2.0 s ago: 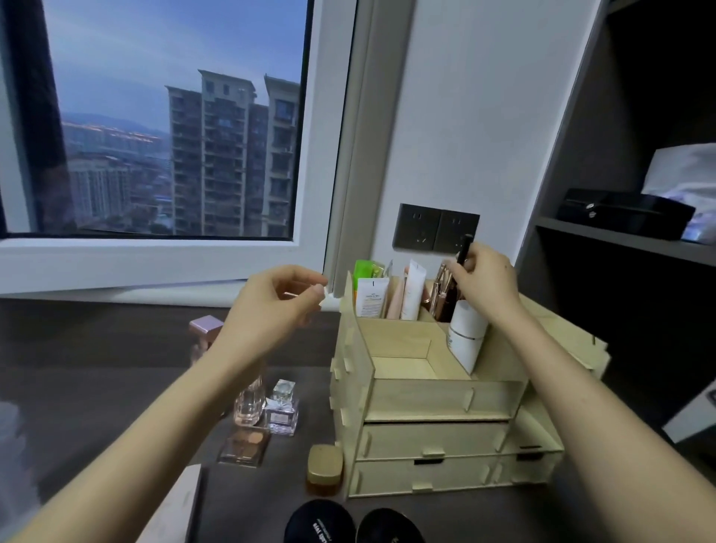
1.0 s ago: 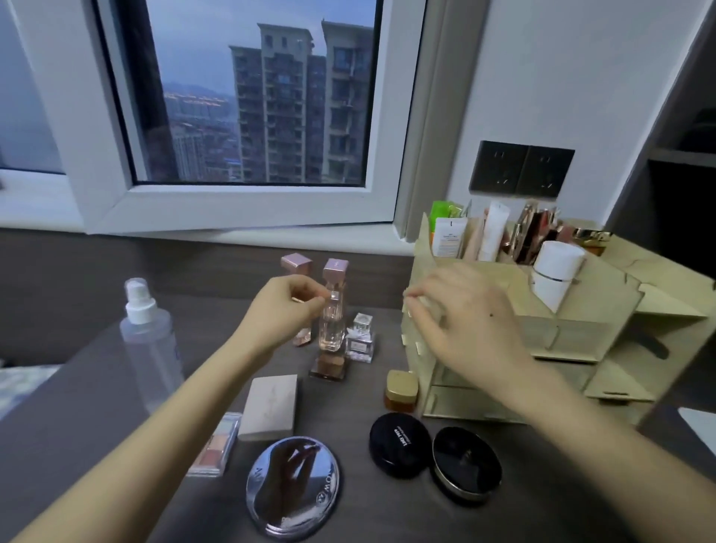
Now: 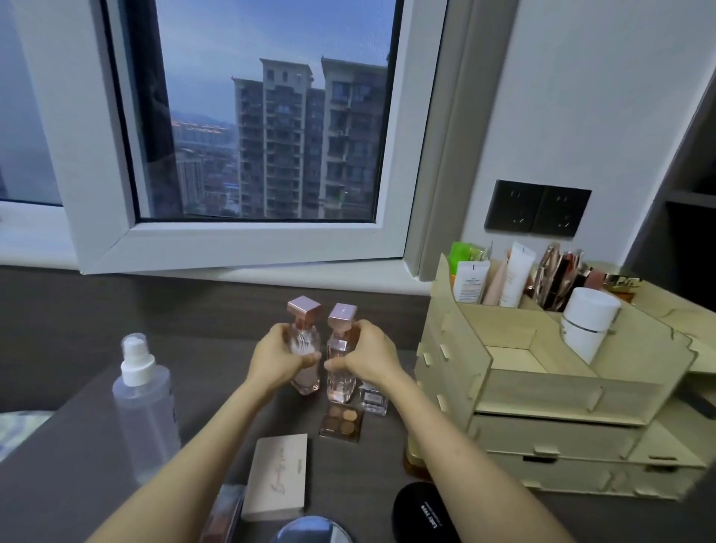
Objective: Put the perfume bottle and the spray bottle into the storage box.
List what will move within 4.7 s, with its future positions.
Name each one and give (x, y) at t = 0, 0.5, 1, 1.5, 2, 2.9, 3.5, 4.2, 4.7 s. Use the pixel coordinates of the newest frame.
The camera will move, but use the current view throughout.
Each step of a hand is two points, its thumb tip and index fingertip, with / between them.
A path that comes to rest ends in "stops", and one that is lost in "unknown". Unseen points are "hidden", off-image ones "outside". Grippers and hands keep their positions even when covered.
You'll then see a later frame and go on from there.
tall amber perfume bottle with pink cap: (341, 356) (451, 272) (571, 281) (495, 305) (489, 301) stops
tall pale pink perfume bottle with pink cap: (304, 346) (311, 286) (427, 252) (411, 240) (491, 250) (517, 306) stops
clear spray bottle with white nozzle: (147, 416) (147, 416) (147, 416) (147, 416) (147, 416) (147, 416) (147, 416) (147, 416) (242, 384)
left hand: (319, 355)/(297, 331) (327, 295)/(309, 273) (446, 261)/(424, 229) (430, 251)/(404, 218) (516, 267)/(482, 231) (471, 290)/(467, 267) (450, 298)/(456, 280) (165, 428)/(122, 387) (272, 381)/(246, 347)
right hand: (323, 363)/(346, 331) (418, 281)/(444, 240) (539, 293)/(545, 248) (484, 318)/(477, 285) (576, 276)/(568, 218) (495, 327)/(520, 317) (521, 325)/(535, 296) (263, 454)/(261, 425) (281, 449)/(312, 374)

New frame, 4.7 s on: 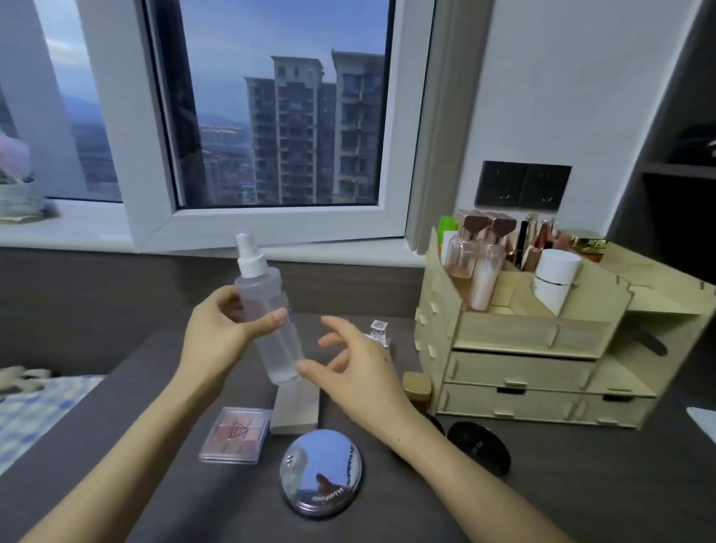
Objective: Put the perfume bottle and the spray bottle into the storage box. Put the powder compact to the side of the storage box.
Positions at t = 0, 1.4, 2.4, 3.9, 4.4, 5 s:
clear spray bottle with white nozzle: (267, 315) (515, 266) stops
round mirrored silver compact: (321, 471) (321, 471) (321, 471) (624, 382) (608, 377) (618, 384)
round black compact with gold rim: (481, 448) (481, 448) (481, 448) (481, 448) (481, 455) (558, 421)
left hand: (289, 315)/(269, 294) (471, 281)/(464, 284) (340, 377)/(330, 378) (458, 424)/(440, 392) (502, 487)/(483, 423) (588, 464)/(572, 388)
right hand: (297, 359)/(319, 313) (501, 276)/(515, 270) (348, 477)/(346, 413) (592, 394)/(625, 381) (609, 394)/(602, 364) (571, 427)/(574, 409)

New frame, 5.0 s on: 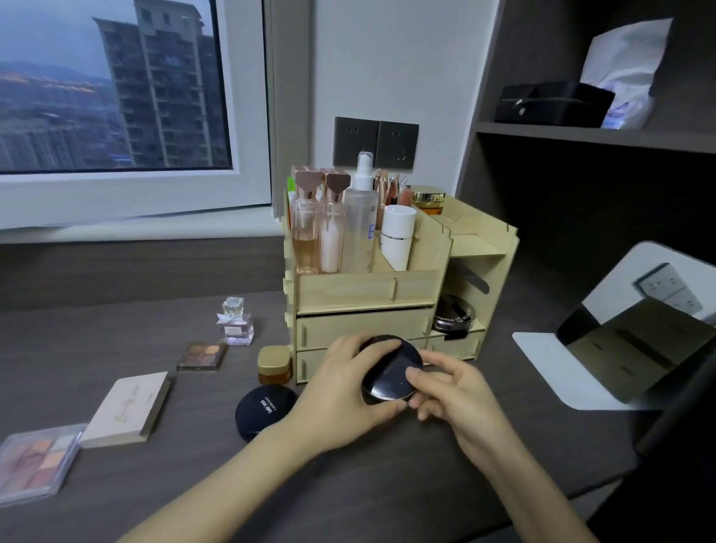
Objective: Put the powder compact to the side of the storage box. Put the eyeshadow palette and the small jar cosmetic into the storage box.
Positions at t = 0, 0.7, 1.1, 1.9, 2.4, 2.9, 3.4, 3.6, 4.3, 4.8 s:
round black compact with gold rim: (389, 369) (453, 307) stops
round black compact with white lettering: (266, 412) (266, 412) (263, 416) (414, 358) (466, 287) (459, 286) stops
beige rectangular palette: (128, 409) (128, 409) (128, 409) (128, 409) (128, 409) (128, 409) (128, 409) (128, 409) (143, 414) (437, 255)
clear palette of pink eyeshadows: (36, 464) (36, 464) (36, 464) (36, 464) (36, 464) (36, 464) (36, 464) (36, 464) (48, 438) (241, 317)
left hand: (409, 403)/(402, 336) (313, 367)/(318, 364) (274, 451)/(263, 379) (407, 391)/(397, 317) (352, 344)/(363, 312) (328, 345)/(349, 317) (170, 380)/(193, 370) (42, 425)/(51, 406) (72, 448)/(32, 418) (268, 342)/(258, 303)
right hand: (404, 372)/(408, 354) (467, 287)/(466, 305) (355, 364)/(353, 381) (422, 372)/(424, 343) (456, 282)/(473, 280) (450, 288)/(457, 274) (335, 325)/(336, 336) (162, 419)/(175, 407) (123, 450)/(154, 385) (425, 270)/(451, 248)

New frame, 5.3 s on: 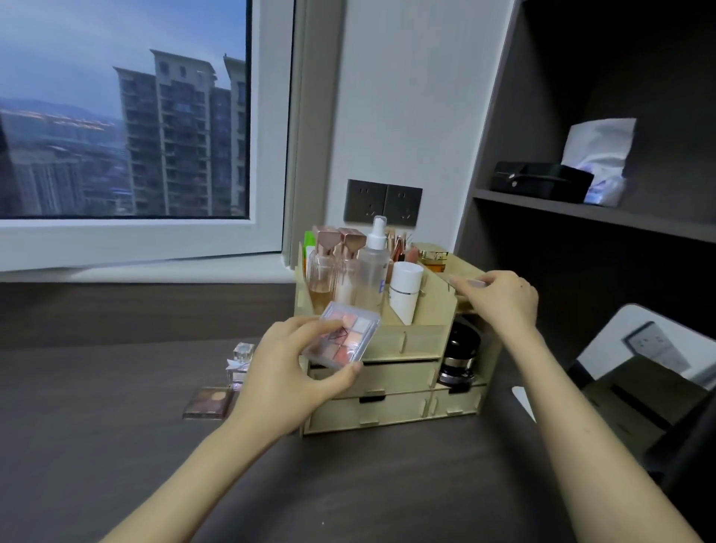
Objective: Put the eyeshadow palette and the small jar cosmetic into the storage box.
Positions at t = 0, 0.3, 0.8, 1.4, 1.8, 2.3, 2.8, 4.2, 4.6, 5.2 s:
clear palette of pink eyeshadows: (341, 335) (347, 333) (363, 327) (443, 320) (469, 284) stops
small brown eyeshadow palette: (209, 403) (209, 403) (209, 403) (209, 403) (209, 403) (209, 403) (209, 403) (303, 352) (479, 277) (457, 277)
left hand: (359, 369)/(351, 325) (365, 365)/(357, 321) (379, 359)/(366, 315) (445, 368)/(424, 293) (393, 322)/(393, 302) (333, 321)/(337, 311) (174, 400)/(179, 378) (271, 378)/(283, 333) (343, 332)/(351, 323) (310, 321)/(330, 318)
right hand: (449, 267)/(465, 287) (480, 282)/(471, 317) (484, 306)/(466, 284) (479, 315)/(470, 310) (497, 288)/(486, 288) (503, 263)/(500, 267) (238, 389)/(232, 392) (302, 376)/(307, 346) (476, 278)/(485, 274) (467, 263)/(464, 269)

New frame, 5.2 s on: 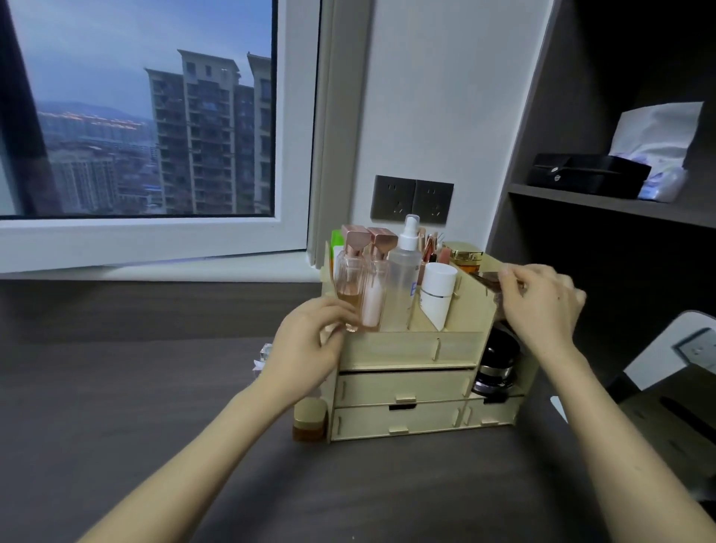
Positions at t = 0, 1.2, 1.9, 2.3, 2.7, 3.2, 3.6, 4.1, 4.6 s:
small amber jar with gold lid: (310, 419) (366, 306) (503, 245) (496, 265) stops
small square perfume bottle with bow: (264, 358) (264, 358) (264, 358) (264, 358) (264, 358) (264, 358) (264, 358) (278, 351) (395, 272)
left hand: (339, 327)/(360, 324) (345, 307)/(357, 293) (434, 253)/(444, 242) (452, 255)/(465, 244) (448, 259)/(462, 253) (394, 252)/(411, 247) (266, 356)/(270, 331) (287, 365)/(284, 352) (413, 283)/(398, 274)
right hand: (508, 266)/(503, 271) (355, 328)/(366, 278) (498, 253)/(497, 226) (498, 273)/(483, 253) (505, 268)/(485, 265) (477, 247)/(462, 246) (333, 340)/(310, 344) (320, 350)/(300, 337) (395, 299)/(410, 230)

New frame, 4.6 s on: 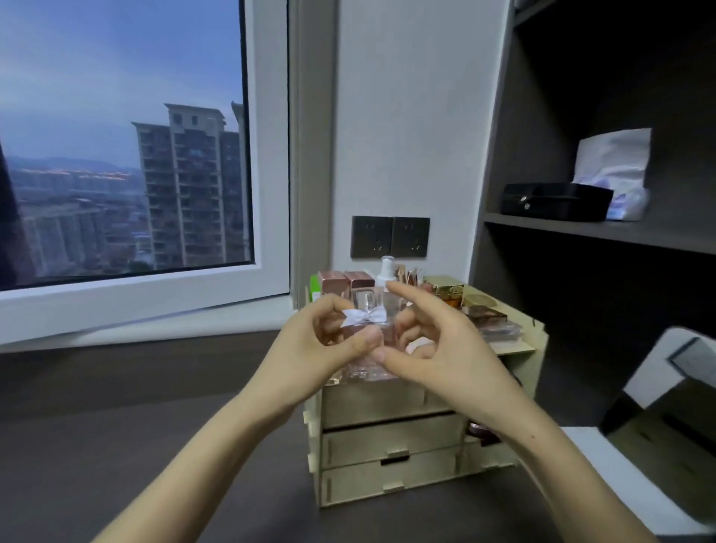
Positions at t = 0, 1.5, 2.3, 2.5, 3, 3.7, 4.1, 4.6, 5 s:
small square perfume bottle with bow: (367, 325) (468, 278) hidden hidden hidden hidden hidden hidden hidden
left hand: (385, 337)/(371, 325) (437, 351)/(436, 351) (426, 337)/(436, 333) (387, 267)/(400, 267) (388, 249)/(387, 250) (379, 282)/(376, 284) (378, 285)/(368, 283) (396, 276)/(390, 278) (384, 276)/(388, 279)
right hand: (370, 353)/(380, 278) (462, 289)/(464, 264) (447, 267)/(441, 253) (420, 291)/(416, 286) (408, 289)/(406, 284) (407, 278)/(408, 278) stops

